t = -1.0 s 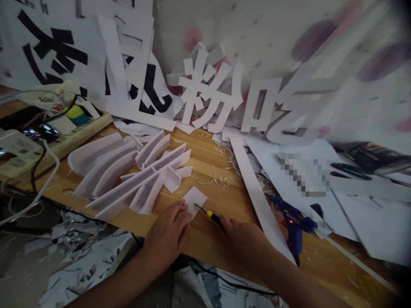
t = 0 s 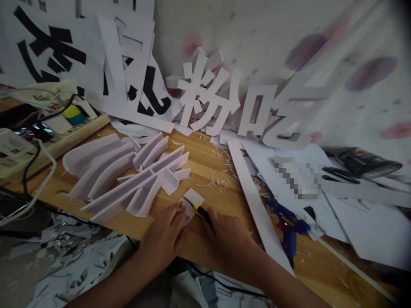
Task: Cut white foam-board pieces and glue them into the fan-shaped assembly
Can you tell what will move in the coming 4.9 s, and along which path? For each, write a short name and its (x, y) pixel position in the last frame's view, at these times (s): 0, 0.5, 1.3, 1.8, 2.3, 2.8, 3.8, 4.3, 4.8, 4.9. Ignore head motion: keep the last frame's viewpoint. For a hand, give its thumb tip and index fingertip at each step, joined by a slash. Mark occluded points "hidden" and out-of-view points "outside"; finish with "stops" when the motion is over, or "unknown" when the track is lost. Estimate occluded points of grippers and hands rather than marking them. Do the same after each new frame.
yellow and black utility knife: (204, 214) (203, 214) (228, 236) (230, 194) (248, 214) (248, 214) (248, 214) (248, 214) (238, 202) (237, 200)
small white foam-board piece: (195, 198) (194, 198) (190, 196) (202, 195) (212, 188) (214, 187) (215, 189) (214, 193) (226, 186) (220, 187)
white foam-board rectangle: (186, 210) (185, 210) (180, 207) (186, 209) (198, 192) (199, 192) (199, 193) (198, 197) (200, 202) (200, 202)
left hand: (184, 226)/(189, 222) (183, 225)/(188, 220) (183, 222)/(186, 217) (188, 217)/(191, 212) (203, 197)/(206, 176) (208, 198)/(205, 175) (209, 199)/(203, 180) (208, 204)/(205, 178) (211, 211)/(210, 177) (216, 215)/(209, 173)
right hand: (206, 221)/(206, 219) (207, 221)/(204, 214) (234, 244)/(227, 234) (229, 201)/(232, 195) (218, 175)/(214, 184) (221, 174)/(220, 188) (218, 173)/(214, 186) (214, 176)/(208, 189) (230, 172)/(221, 184) (224, 174)/(216, 186)

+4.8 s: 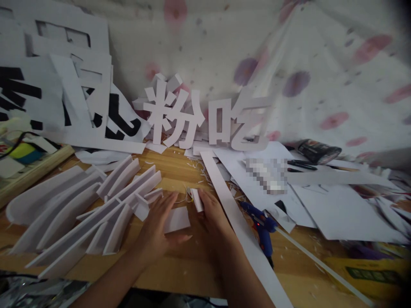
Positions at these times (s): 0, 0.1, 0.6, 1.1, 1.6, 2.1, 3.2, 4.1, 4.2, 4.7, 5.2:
yellow and black utility knife: (212, 215) (210, 213) (202, 205) (206, 205) (202, 239) (205, 242) (202, 239) (213, 225) (207, 233) (201, 239) (206, 230)
small white foam-board piece: (197, 200) (191, 203) (175, 216) (175, 220) (176, 222) (178, 225) stops
left hand: (186, 230)/(179, 195) (190, 234)/(176, 192) (181, 225)/(173, 201) (179, 232)/(174, 209) (179, 240)/(177, 208) (180, 245)/(179, 211) (180, 249)/(176, 212) (180, 247)/(176, 213) (178, 245)/(174, 212) (177, 251)/(174, 213) (178, 250)/(176, 215)
right hand: (198, 186)/(193, 199) (193, 189)/(187, 203) (191, 204)/(193, 199) (203, 210)/(203, 198) (193, 244)/(191, 237) (195, 246)/(195, 242) (193, 240)/(192, 237) (205, 229)/(200, 223) (198, 235)/(195, 231) (188, 243)/(191, 237) (199, 231)/(196, 227)

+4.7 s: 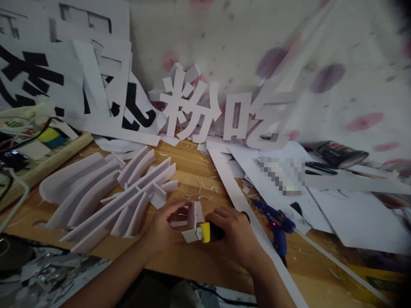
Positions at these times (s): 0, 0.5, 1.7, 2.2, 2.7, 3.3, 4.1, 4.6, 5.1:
yellow and black utility knife: (216, 232) (221, 224) (216, 227) (219, 218) (225, 210) (223, 205) (213, 226) (215, 228) (216, 223)
small white foam-board piece: (194, 216) (193, 217) (193, 215) (198, 223) (198, 230) (188, 212) (192, 210) (195, 214) (195, 216)
left hand: (196, 240)/(191, 205) (196, 240)/(193, 206) (195, 238)/(192, 206) (198, 244)/(197, 210) (198, 256)/(198, 216) (185, 226)/(190, 200) (193, 233)/(191, 201) (195, 237)/(193, 205) (194, 236)/(192, 205)
right hand: (204, 235)/(207, 229) (214, 224)/(211, 220) (206, 230)/(209, 226) (213, 223)/(209, 219) (223, 214)/(214, 208) (217, 208)/(216, 202) (205, 230)/(206, 229) (203, 227)/(209, 229) (211, 224)/(210, 223)

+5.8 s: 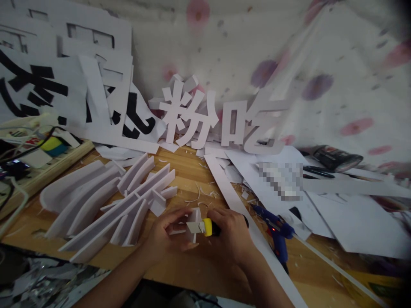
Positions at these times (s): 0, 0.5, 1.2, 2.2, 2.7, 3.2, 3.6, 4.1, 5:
yellow and black utility knife: (216, 227) (218, 223) (217, 227) (218, 212) (216, 203) (217, 212) stops
small white foam-board piece: (195, 226) (194, 229) (193, 223) (190, 221) (181, 216) (182, 214) (197, 208) (158, 211) (157, 208)
left hand: (194, 245)/(192, 212) (193, 249)/(192, 214) (191, 244)/(190, 210) (190, 240)/(191, 211) (170, 206)/(191, 211) (173, 203)/(189, 212) (179, 217)/(187, 215) (140, 191)/(147, 180) (151, 199)/(158, 190)
right hand: (210, 228)/(210, 227) (211, 226)/(209, 223) (208, 228)/(210, 228) (213, 212)/(210, 208) (211, 198)/(207, 196) (190, 210)/(188, 211) (200, 210)/(202, 210) (162, 214)/(163, 215) (159, 213)/(161, 214)

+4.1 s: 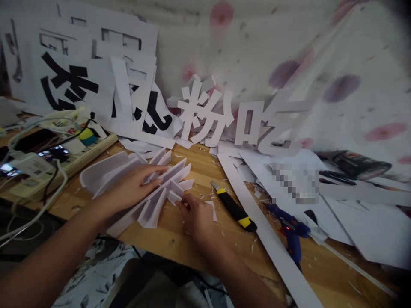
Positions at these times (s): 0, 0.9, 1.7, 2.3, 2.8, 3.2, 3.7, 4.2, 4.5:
yellow and black utility knife: (234, 208) (234, 208) (234, 208) (226, 197) (215, 218) (213, 221) (214, 219) (218, 217) (215, 219)
small white foam-board piece: (175, 199) (174, 197) (211, 215) (201, 200) (199, 203) stops
left hand: (164, 178)/(169, 169) (171, 187)/(177, 180) (223, 225)/(220, 228) (211, 204)/(208, 201) (203, 207)/(204, 200) (201, 206)/(202, 202) (197, 206)/(202, 197) stops
right hand: (179, 203)/(180, 203) (176, 201)/(178, 203) (215, 212)/(207, 218) (223, 204)/(226, 193) (211, 228)/(203, 214) (204, 227)/(202, 216) (206, 220)/(206, 216) (209, 216)/(210, 214) (207, 218)/(208, 218)

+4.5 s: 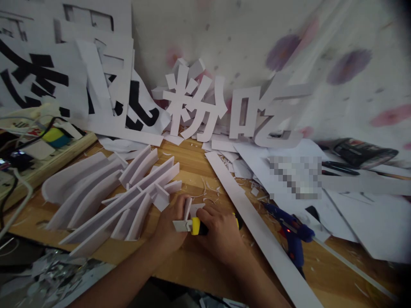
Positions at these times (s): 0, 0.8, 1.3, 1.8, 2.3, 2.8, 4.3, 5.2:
yellow and black utility knife: (205, 227) (212, 219) (210, 218) (210, 217) (214, 213) (221, 202) (207, 222) (223, 203)
left hand: (188, 211)/(191, 202) (183, 214)/(192, 200) (186, 215)/(194, 201) (187, 214)/(194, 203) (188, 215)/(193, 202) (184, 203)/(199, 218) (186, 216)/(195, 198) (187, 212)/(195, 201)
right hand: (198, 226)/(198, 225) (204, 219)/(204, 217) (203, 217)/(202, 217) (204, 216)/(201, 214) (210, 213)/(206, 209) (213, 199)/(217, 197) (199, 221)/(198, 218) (214, 200)/(216, 201)

